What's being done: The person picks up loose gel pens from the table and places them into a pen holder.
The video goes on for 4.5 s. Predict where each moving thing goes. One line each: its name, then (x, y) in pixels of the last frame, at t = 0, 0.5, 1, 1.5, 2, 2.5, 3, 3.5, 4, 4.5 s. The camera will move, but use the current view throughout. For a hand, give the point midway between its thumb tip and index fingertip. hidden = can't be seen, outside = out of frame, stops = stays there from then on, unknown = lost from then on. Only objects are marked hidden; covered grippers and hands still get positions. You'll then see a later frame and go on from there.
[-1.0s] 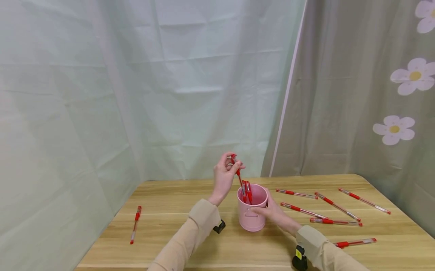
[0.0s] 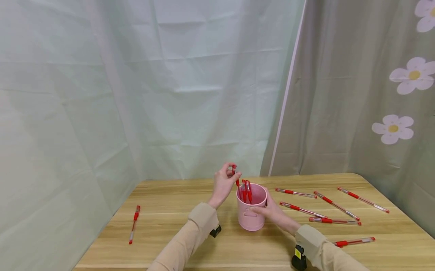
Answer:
red gel pen: (238, 184) (240, 188) (242, 190) stops
left hand: (232, 170) (235, 177) (236, 182) (237, 183) (234, 178) (224, 173) (210, 175) (193, 184) (173, 189) (154, 195)

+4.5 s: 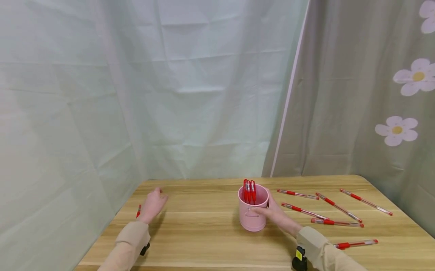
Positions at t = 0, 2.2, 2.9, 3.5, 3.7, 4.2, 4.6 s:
red gel pen: (139, 212) hidden (148, 202) (166, 190) (172, 188) (183, 184) (197, 179)

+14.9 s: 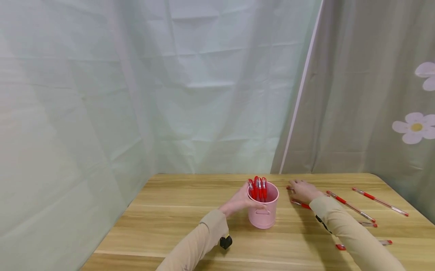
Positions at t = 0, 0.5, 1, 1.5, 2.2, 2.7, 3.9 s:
red gel pen: (291, 188) (290, 188) (290, 187) (291, 184) (291, 179) (293, 180) (290, 172)
right hand: (283, 190) (282, 192) (285, 193) (288, 190) (288, 183) (282, 180) (279, 160)

